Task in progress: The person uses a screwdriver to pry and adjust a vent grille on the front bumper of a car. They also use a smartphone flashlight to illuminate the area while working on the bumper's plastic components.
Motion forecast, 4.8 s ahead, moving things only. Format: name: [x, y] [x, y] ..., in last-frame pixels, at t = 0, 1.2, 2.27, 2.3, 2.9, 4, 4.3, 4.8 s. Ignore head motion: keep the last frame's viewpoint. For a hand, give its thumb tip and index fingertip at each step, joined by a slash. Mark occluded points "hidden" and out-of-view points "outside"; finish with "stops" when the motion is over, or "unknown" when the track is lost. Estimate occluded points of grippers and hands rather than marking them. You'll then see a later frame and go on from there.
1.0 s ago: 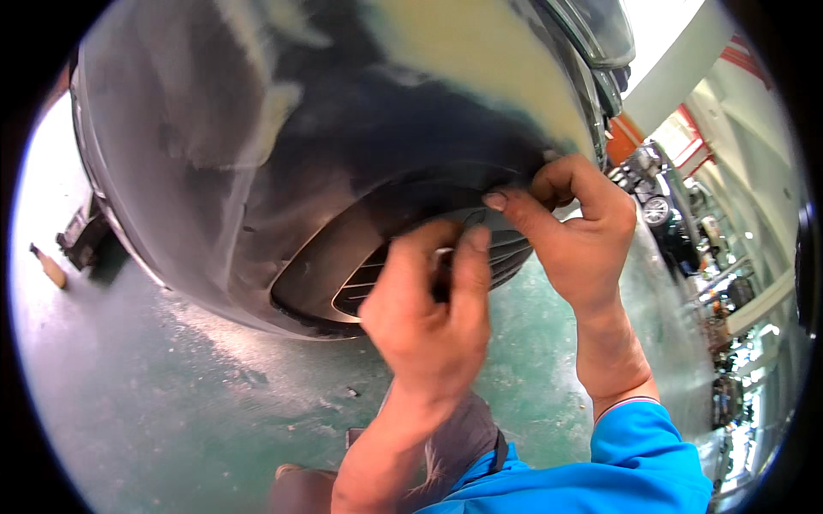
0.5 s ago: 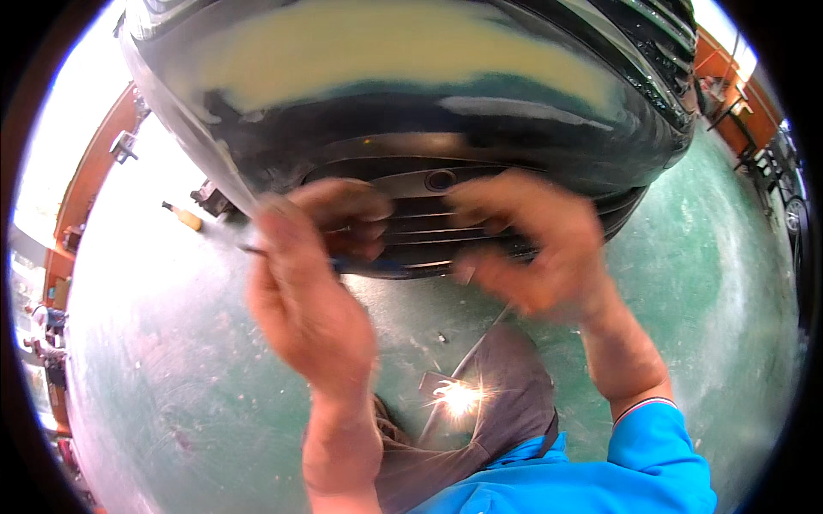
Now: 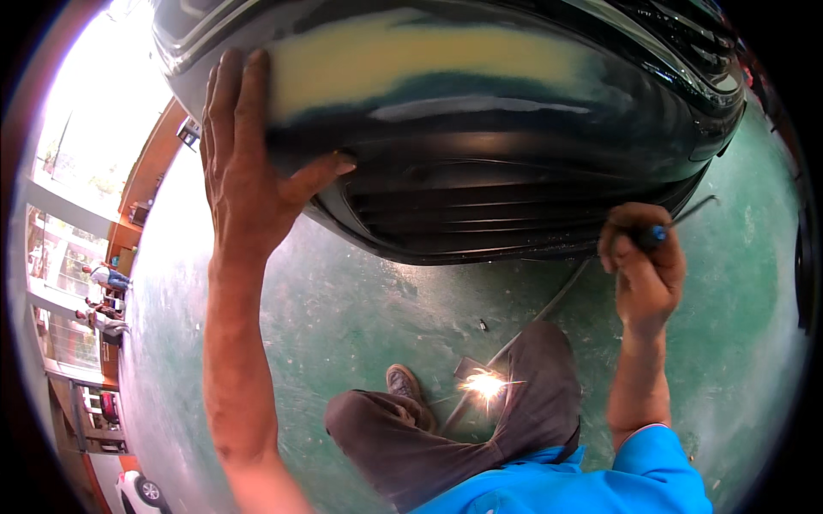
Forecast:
blue-handled hooked screwdriver: [660, 233] [598, 245] [490, 229] [489, 230] [465, 224] [438, 340] [444, 441] [443, 459]
left hand: [345, 159]/[260, 50] [359, 144]/[265, 57] [393, 197]/[395, 204] [391, 199]/[393, 205] [372, 189]/[375, 199] [305, 209]/[307, 218] [289, 189]/[290, 190] [324, 276]/[302, 274]
right hand: [620, 244]/[613, 214] [565, 237]/[566, 215] [437, 201]/[467, 199] [436, 202]/[466, 199] [418, 189]/[451, 197] [404, 320]/[440, 332] [423, 430]/[438, 441] [430, 449]/[441, 463]

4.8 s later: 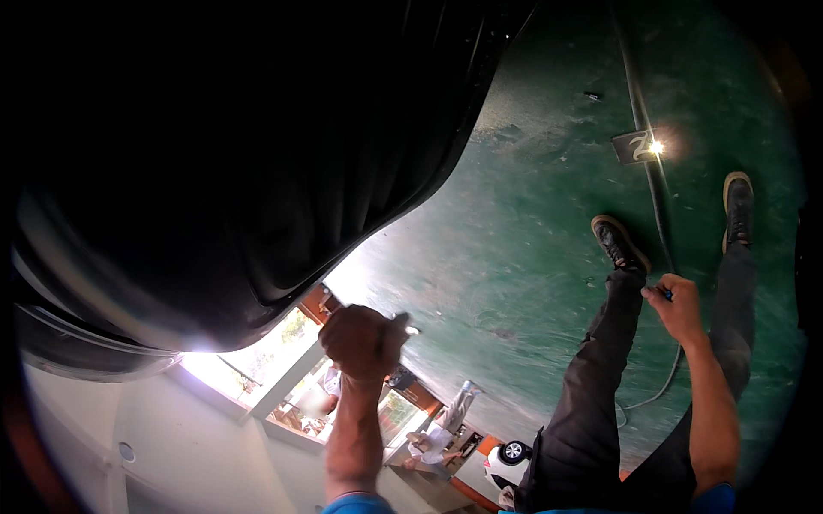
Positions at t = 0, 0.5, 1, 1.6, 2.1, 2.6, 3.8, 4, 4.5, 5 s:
blue-handled hooked screwdriver: [665, 293] [663, 275] [661, 271] [658, 266] [672, 256] hidden hidden hidden hidden [540, 265]
black smartphone with flashlight: [638, 146] [638, 146] [638, 146] [638, 146] [638, 146] [640, 145] [493, 103] outside [567, 24] [525, 91]
left hand: [395, 307]/[383, 325] [373, 298]/[355, 324] [348, 300]/[333, 336] [238, 293]/[281, 295] [335, 313]/[340, 299] [620, 303]/[615, 291] [536, 311]/[394, 228] [320, 335]/[304, 350] [278, 332]/[292, 365] [273, 300]/[286, 332]
right hand: [647, 291]/[665, 298] [645, 276]/[661, 288] [645, 269]/[662, 281] [641, 264]/[651, 271] [657, 251]/[657, 249] [660, 153]/[670, 142] [536, 252]/[450, 163] [544, 243]/[464, 119] [573, 252]/[507, 121] [547, 255]/[430, 133]

